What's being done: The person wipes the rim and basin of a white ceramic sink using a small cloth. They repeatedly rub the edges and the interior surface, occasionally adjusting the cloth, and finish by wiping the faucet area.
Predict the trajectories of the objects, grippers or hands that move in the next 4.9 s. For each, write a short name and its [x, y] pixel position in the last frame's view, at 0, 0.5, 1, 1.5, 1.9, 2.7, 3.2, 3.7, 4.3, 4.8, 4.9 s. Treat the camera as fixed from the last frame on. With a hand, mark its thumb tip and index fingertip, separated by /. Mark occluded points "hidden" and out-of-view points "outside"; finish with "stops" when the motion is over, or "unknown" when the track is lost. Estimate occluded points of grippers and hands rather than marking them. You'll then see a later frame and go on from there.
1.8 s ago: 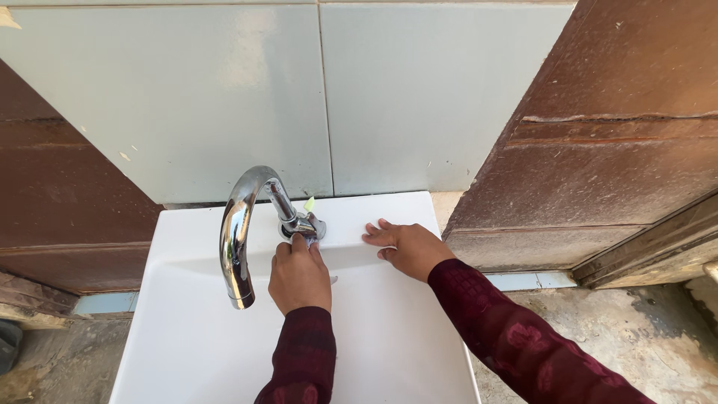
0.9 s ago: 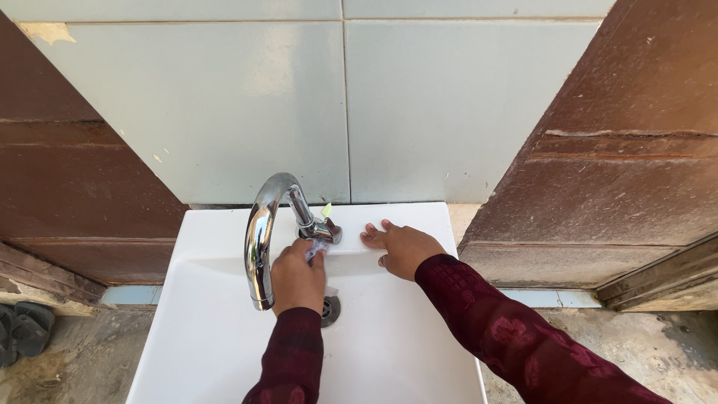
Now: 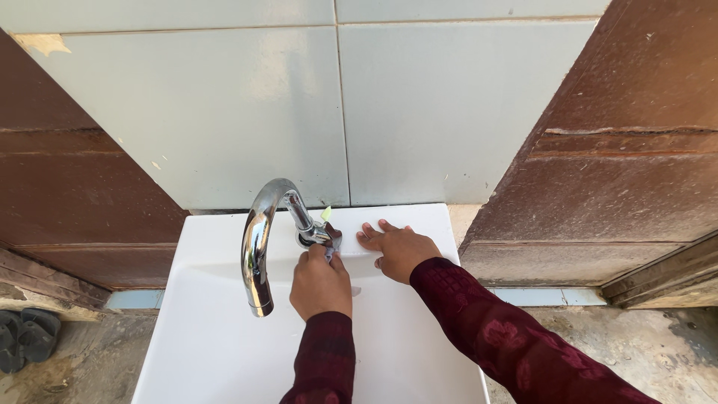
small pale lavender cloth: [330, 254] [299, 245] [293, 232] [294, 234] [296, 236] [300, 238] [360, 290] [366, 231] [389, 222] stops
left hand: [333, 257]/[324, 256] [301, 249]/[295, 245] [292, 237]/[290, 231] [294, 244]/[294, 240] [315, 261]/[313, 259] [298, 244]/[295, 237] [335, 255]/[329, 250] [352, 249]/[358, 231] [354, 221]/[341, 214] [357, 256]/[360, 251] [352, 268]/[358, 261]
right hand: [382, 263]/[359, 237] [382, 261]/[358, 235] [379, 260]/[356, 234] [379, 259]/[356, 232] [378, 262]/[356, 233] [379, 260]/[358, 231] [339, 250]/[337, 244] [361, 239]/[375, 223] [389, 230]/[396, 216] stops

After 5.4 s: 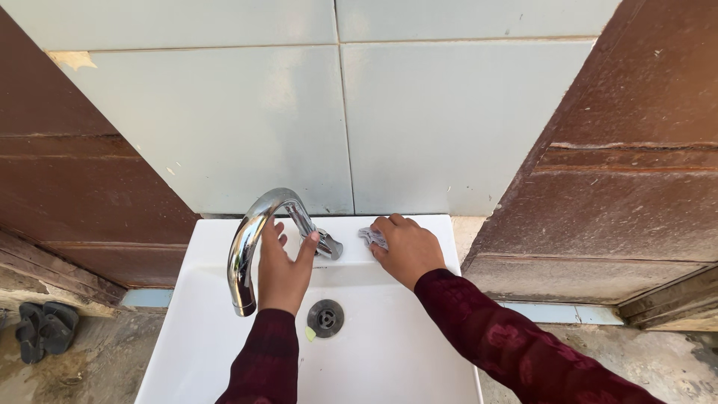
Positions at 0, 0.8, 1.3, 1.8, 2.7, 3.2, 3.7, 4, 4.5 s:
small pale lavender cloth: [372, 238] [358, 236] [357, 239] [338, 227] [348, 232] [343, 239] [331, 234] [344, 243] [342, 238]
left hand: [310, 230]/[279, 213] [324, 232]/[316, 236] [330, 234]/[295, 221] [329, 272]/[321, 231] [294, 278]/[282, 242] [293, 280]/[289, 244] [296, 277]/[284, 245] [295, 280]/[284, 249] [296, 280]/[288, 251]
right hand: [374, 247]/[377, 231] [359, 246]/[371, 231] [365, 251]/[364, 239] [348, 235]/[349, 228] [358, 238]/[355, 229] [349, 246]/[347, 238] [335, 236]/[329, 226] [350, 251]/[346, 240] [348, 246]/[344, 237]

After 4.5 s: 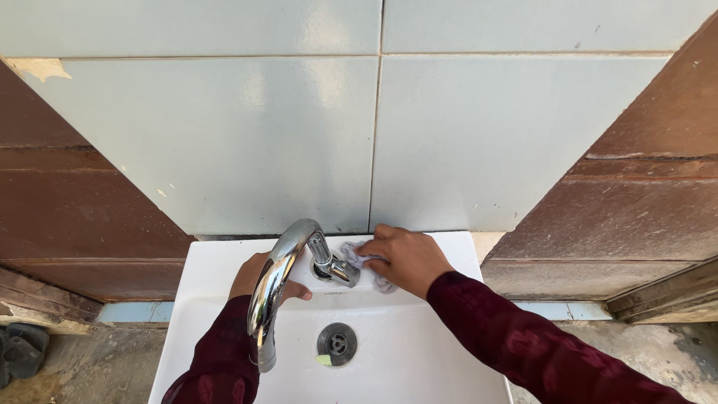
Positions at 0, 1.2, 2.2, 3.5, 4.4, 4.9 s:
small pale lavender cloth: [359, 256] [362, 247] [371, 271] [380, 275] [368, 244] [391, 331]
left hand: [308, 302]/[296, 269] [322, 296]/[318, 258] [323, 297]/[319, 259] [324, 298]/[317, 259] [323, 292]/[318, 253] [330, 288]/[321, 264]
right hand: [366, 265]/[360, 255] [366, 256]/[363, 245] [372, 277]/[367, 269] [385, 285]/[380, 272] [373, 251]/[370, 241] [377, 319]/[373, 306]

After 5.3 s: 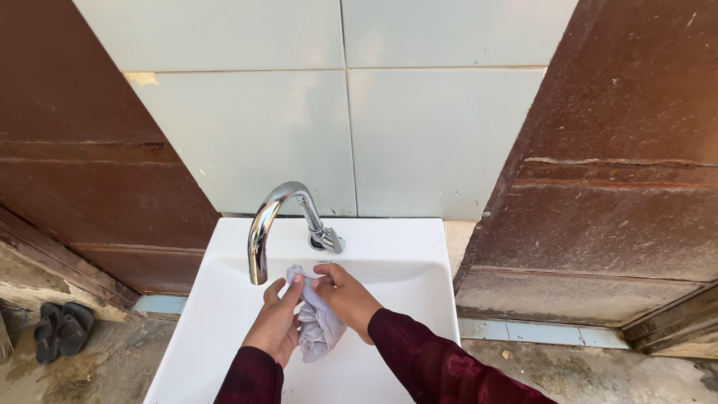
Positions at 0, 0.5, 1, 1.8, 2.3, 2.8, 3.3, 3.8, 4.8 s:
small pale lavender cloth: [315, 318] [276, 274] [275, 243] [289, 242] [279, 236] [292, 237] [287, 251] [305, 242] [247, 219]
left hand: [300, 279]/[293, 283] [282, 254]/[267, 239] [284, 229]/[283, 208] [291, 240]/[297, 216] [299, 230]/[309, 224] [288, 243]/[295, 238] [285, 256]/[294, 249] [301, 253]/[307, 249] [245, 226]/[252, 223]
right hand: [313, 282]/[313, 273] [300, 254]/[301, 255] [285, 210]/[322, 203] [282, 202]/[305, 216] [308, 245]/[333, 246] [320, 249]/[342, 244] [327, 251]/[346, 250] [323, 254]/[344, 244] [324, 262]/[341, 266]

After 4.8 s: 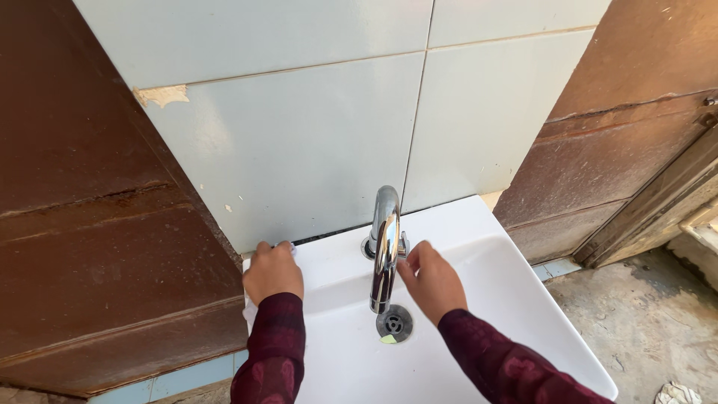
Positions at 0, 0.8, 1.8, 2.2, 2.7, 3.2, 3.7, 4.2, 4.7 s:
small pale lavender cloth: [283, 248] [293, 252] [323, 266] [296, 252] [314, 255] [320, 269] [298, 257] [285, 256] [316, 273]
left hand: [284, 256]/[289, 251] [293, 260]/[299, 255] [322, 279]/[326, 270] [290, 255]/[294, 251] [308, 263]/[313, 256] [312, 281]/[323, 271] [294, 259]/[301, 254] [279, 262]/[283, 259] [310, 282]/[317, 273]
right hand: [398, 264]/[414, 263] [352, 282]/[335, 260] [359, 285]/[345, 264] [366, 289]/[341, 262] [368, 290]/[343, 262] [364, 281]/[340, 265] [363, 281]/[336, 262] [372, 293]/[346, 268] [375, 288]/[349, 268]

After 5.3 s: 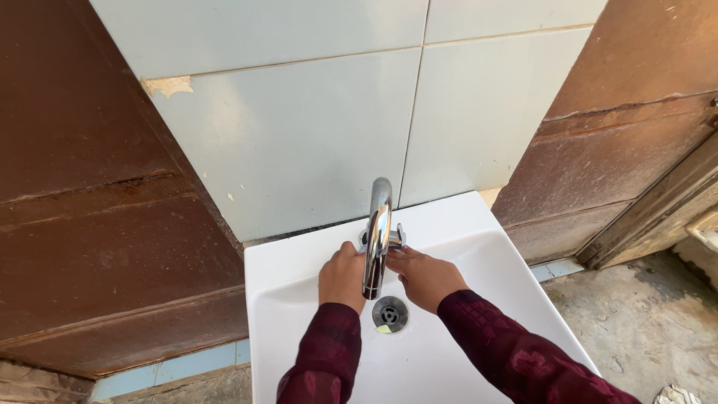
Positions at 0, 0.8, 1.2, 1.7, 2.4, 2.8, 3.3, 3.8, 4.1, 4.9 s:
small pale lavender cloth: [350, 271] [399, 284] [450, 272] [488, 266] [491, 285] [471, 291] [425, 299] [466, 324] [451, 331] [506, 357]
left hand: [358, 262]/[366, 259] [394, 265]/[388, 255] [443, 259]/[431, 245] [484, 262]/[478, 243] [483, 279]/[481, 270] [468, 278]/[461, 267] [421, 303]/[421, 293] [460, 331]/[463, 318] [454, 328]/[449, 315] [515, 353]/[510, 339]
right hand: [409, 275]/[386, 263] [486, 279]/[465, 270] [508, 267]/[498, 274] [514, 260]/[507, 254] [505, 269]/[511, 272] [506, 270]/[511, 275] [502, 285]/[512, 293] [509, 293]/[519, 302] [516, 313]/[525, 322] [513, 310]/[524, 317]

